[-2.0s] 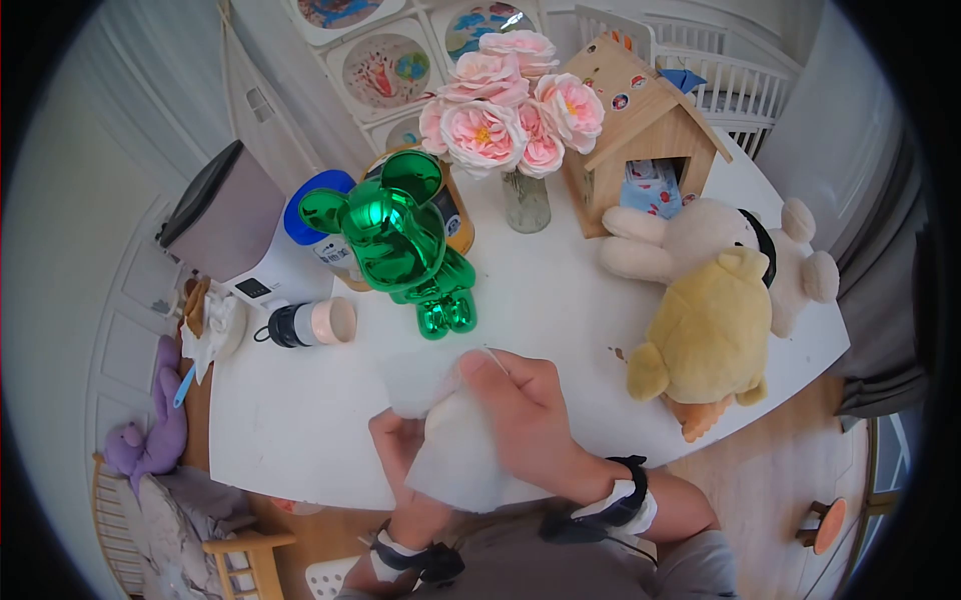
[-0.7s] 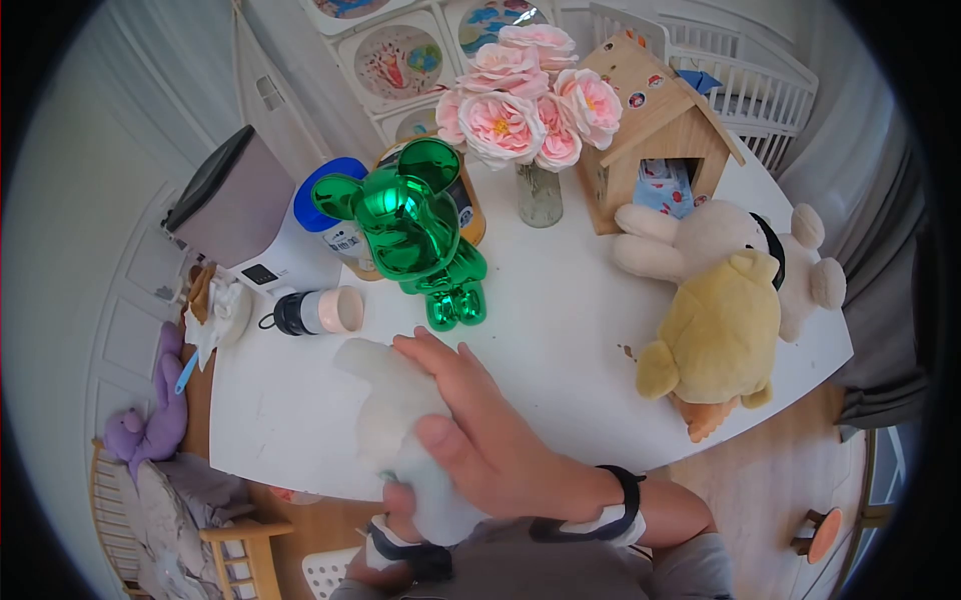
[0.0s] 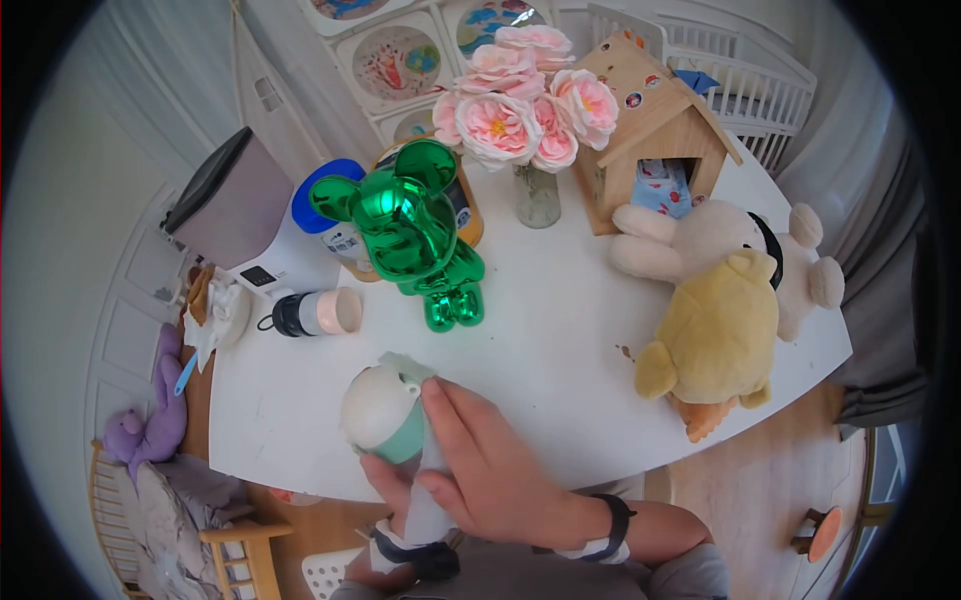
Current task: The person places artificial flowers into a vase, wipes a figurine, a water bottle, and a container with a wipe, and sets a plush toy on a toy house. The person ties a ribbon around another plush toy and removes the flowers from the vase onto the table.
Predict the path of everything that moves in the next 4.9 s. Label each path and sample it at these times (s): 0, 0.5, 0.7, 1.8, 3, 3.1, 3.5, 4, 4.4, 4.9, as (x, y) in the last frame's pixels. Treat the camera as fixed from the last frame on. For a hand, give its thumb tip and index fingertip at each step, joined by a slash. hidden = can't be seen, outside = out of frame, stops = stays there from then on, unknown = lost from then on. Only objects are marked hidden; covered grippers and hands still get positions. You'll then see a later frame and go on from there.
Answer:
clear water bottle with green and cream lid: (395, 426) (395, 440) (380, 426) (382, 421) (428, 461) (415, 457) (452, 482) (456, 449) (434, 442) (453, 440)
white wet wipe: (428, 472) (436, 475) (446, 474) (466, 475) (526, 509) (527, 507) (514, 443) (519, 435) (482, 450) (427, 388)
left hand: (345, 447)/(388, 383) (343, 479)/(371, 383) (324, 451)/(355, 378) (291, 441)/(329, 362) (386, 504)/(393, 373) (356, 489)/(373, 368) (478, 571)/(347, 467) (515, 525)/(380, 469) (478, 464)/(401, 401) (503, 455)/(457, 393)
right hand: (425, 469)/(439, 380) (418, 475)/(425, 376) (430, 491)/(446, 408) (458, 445)/(467, 407) (495, 516)/(454, 468) (502, 523)/(449, 472) (511, 392)/(458, 402) (524, 407)/(499, 394) (488, 491)/(482, 396) (444, 479)/(407, 434)

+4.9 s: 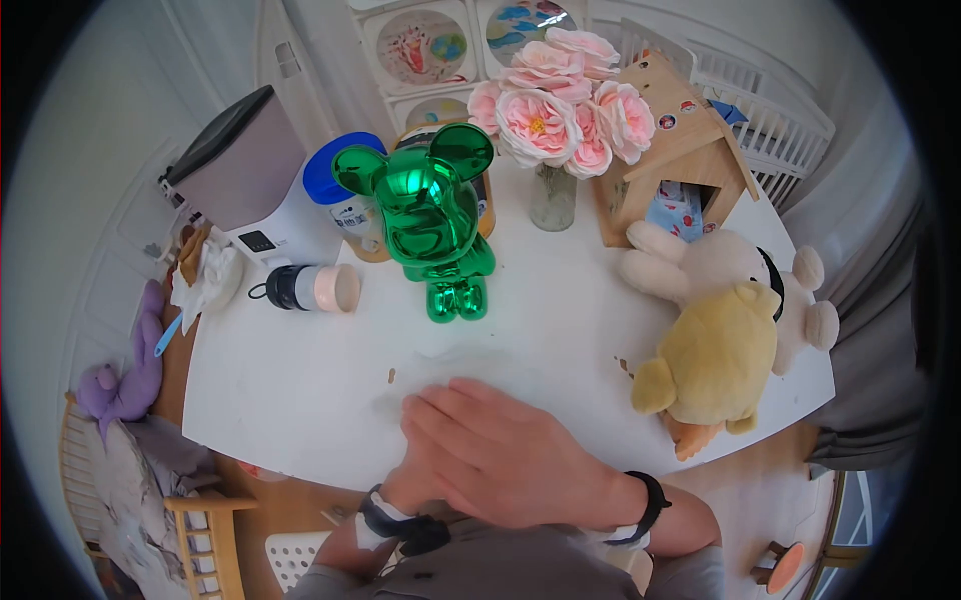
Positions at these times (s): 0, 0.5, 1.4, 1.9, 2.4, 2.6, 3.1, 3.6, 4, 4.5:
clear water bottle with green and cream lid: (451, 435) (476, 429) (469, 438) (466, 432) (480, 424) (477, 428) (453, 450) (427, 429) (433, 446) (428, 448)
white wet wipe: (438, 381) (421, 399) (453, 415) (443, 469) (523, 454) (528, 461) (469, 482) (479, 459) (442, 485) (483, 466)
left hand: (500, 456)/(459, 387) (509, 470)/(495, 410) (505, 451)/(481, 382) (466, 417)/(496, 393) (516, 448)/(429, 376) (499, 464)/(405, 373) (423, 466)/(430, 405) (340, 407)/(369, 370) (377, 441)/(399, 395) (338, 441)/(362, 393)
right hand: (446, 477)/(414, 427) (481, 376)/(436, 392) (466, 493)/(438, 457) (447, 408)/(430, 388) (525, 373)/(465, 377) (534, 385)/(477, 389) (444, 500)/(474, 398) (454, 482)/(500, 403) (414, 490)/(461, 392) (449, 493)/(498, 405)

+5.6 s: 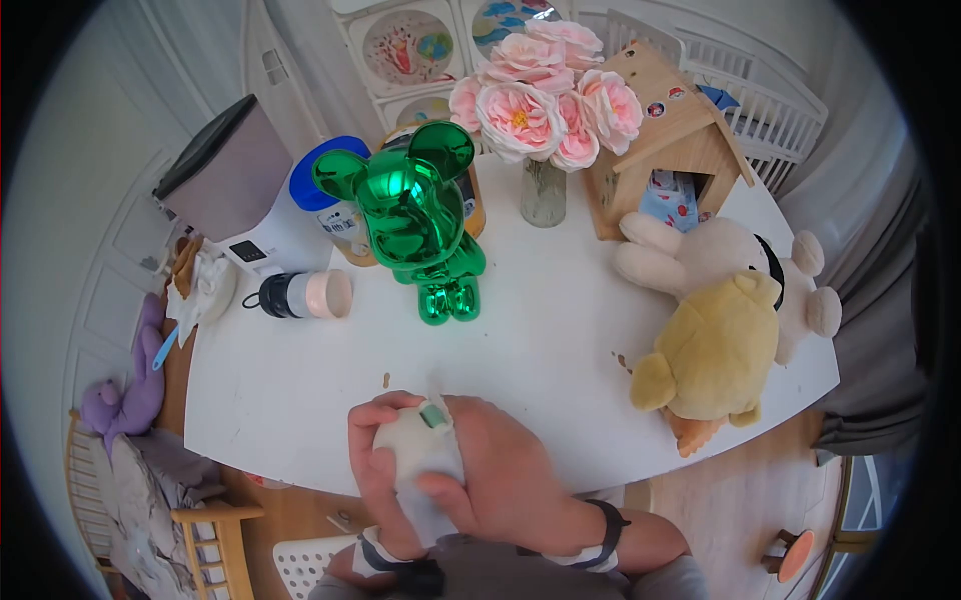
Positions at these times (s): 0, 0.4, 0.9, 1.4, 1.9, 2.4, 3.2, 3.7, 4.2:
clear water bottle with green and cream lid: (420, 450) (390, 459) (411, 464) (409, 465) (422, 465) (434, 441) (431, 446) (439, 455) (448, 443)
white wet wipe: (429, 480) (468, 484) (459, 497) (456, 489) (501, 498) (448, 436) (435, 452) (448, 458) (510, 463)
left hand: (378, 452)/(395, 415) (265, 418)/(297, 418) (310, 439)/(371, 421) (300, 451)/(367, 461) (299, 445)/(357, 450) (366, 421)/(446, 369) (410, 458)/(409, 373) (433, 473)/(427, 394) (438, 491)/(419, 394)
right hand: (412, 482)/(443, 400) (446, 505)/(469, 423) (426, 527)/(435, 433) (426, 520)/(430, 425) (474, 528)/(471, 442) (430, 479)/(443, 392) (430, 408)/(425, 334) (428, 460)/(424, 404) (463, 435)/(458, 403)

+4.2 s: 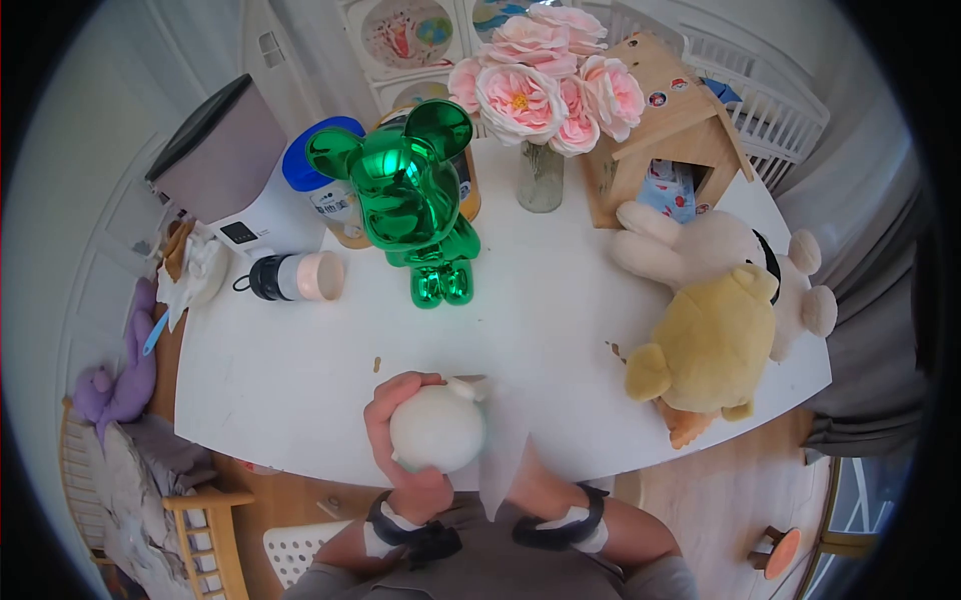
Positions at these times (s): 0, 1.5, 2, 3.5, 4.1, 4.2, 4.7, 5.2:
clear water bottle with green and cream lid: (440, 429) (402, 458) (409, 434) (425, 446) (383, 409) (372, 403) (400, 434) (451, 497)
white wet wipe: (502, 450) (399, 466) (441, 467) (472, 481) (432, 454) (431, 452) (490, 457) (510, 441)
left hand: (429, 479)/(411, 378) (337, 448)/(398, 406) (315, 448)/(377, 374) (380, 489)/(404, 365) (325, 402)/(327, 333) (290, 387)/(311, 331) (280, 456)/(278, 360) (491, 585)/(360, 593)
right hand: (454, 421)/(450, 388) (397, 483)/(403, 389) (415, 476)/(458, 392) (439, 505)/(441, 409) (436, 470)/(447, 394) (448, 459)/(455, 389) (460, 453)/(477, 387) (514, 404)/(485, 403)

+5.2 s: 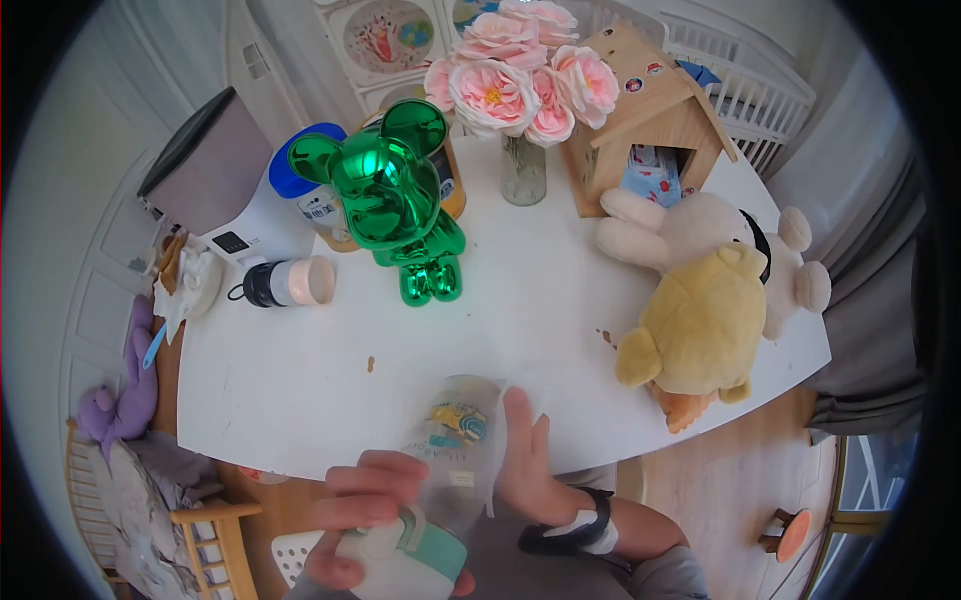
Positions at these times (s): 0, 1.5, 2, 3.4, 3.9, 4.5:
clear water bottle with green and cream lid: (438, 486) (375, 431) (386, 492) (415, 437) (406, 419) (427, 437)
white wet wipe: (503, 432) (455, 457) (501, 530) (518, 451) (512, 440) (412, 368)
left hand: (487, 577)/(346, 581) (280, 441)/(280, 359) (311, 570)/(267, 406) (420, 481)/(340, 347) (384, 470)/(344, 348) (392, 428)/(419, 388)
right hand: (504, 395)/(477, 396) (439, 486)/(449, 397) (479, 546)/(425, 490) (503, 416)/(460, 404) (489, 451)/(505, 370) (436, 500)/(374, 421)

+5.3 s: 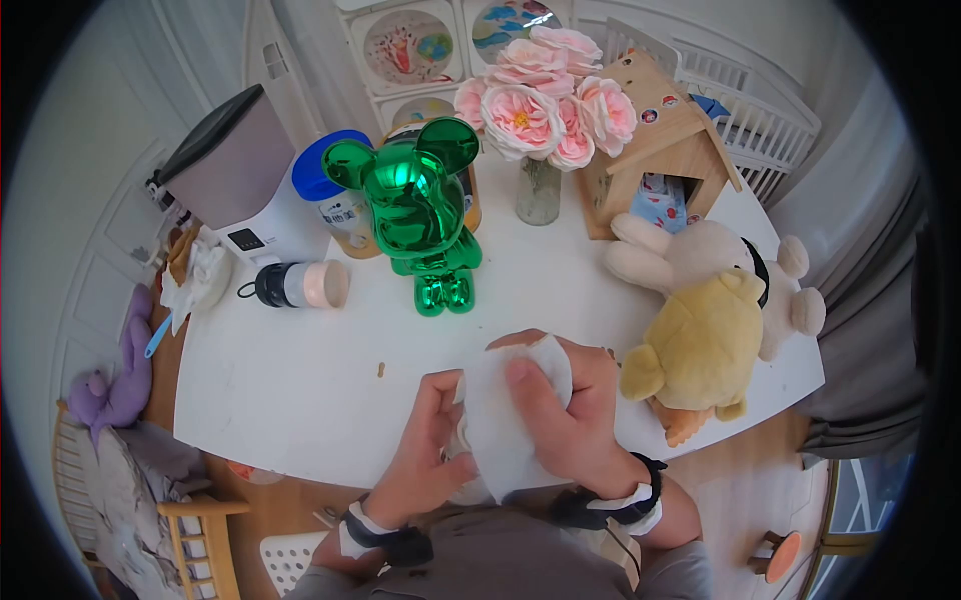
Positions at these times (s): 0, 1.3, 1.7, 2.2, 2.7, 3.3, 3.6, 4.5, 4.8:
clear water bottle with green and cream lid: (483, 423) (443, 412) (401, 391) (397, 382) (412, 443) (444, 414) (435, 395) (506, 421) (513, 407)
white wet wipe: (505, 418) (454, 445) (453, 470) (484, 434) (515, 467) (556, 452) (459, 460) (516, 429) (525, 403)
right hand: (505, 373)/(488, 381) (423, 457)/(470, 345) (432, 476)/(461, 392) (465, 466)/(491, 393) (508, 410)/(481, 410) (547, 443)/(515, 417) (451, 493)/(478, 397) (511, 401)/(513, 408) (515, 374)/(515, 376)

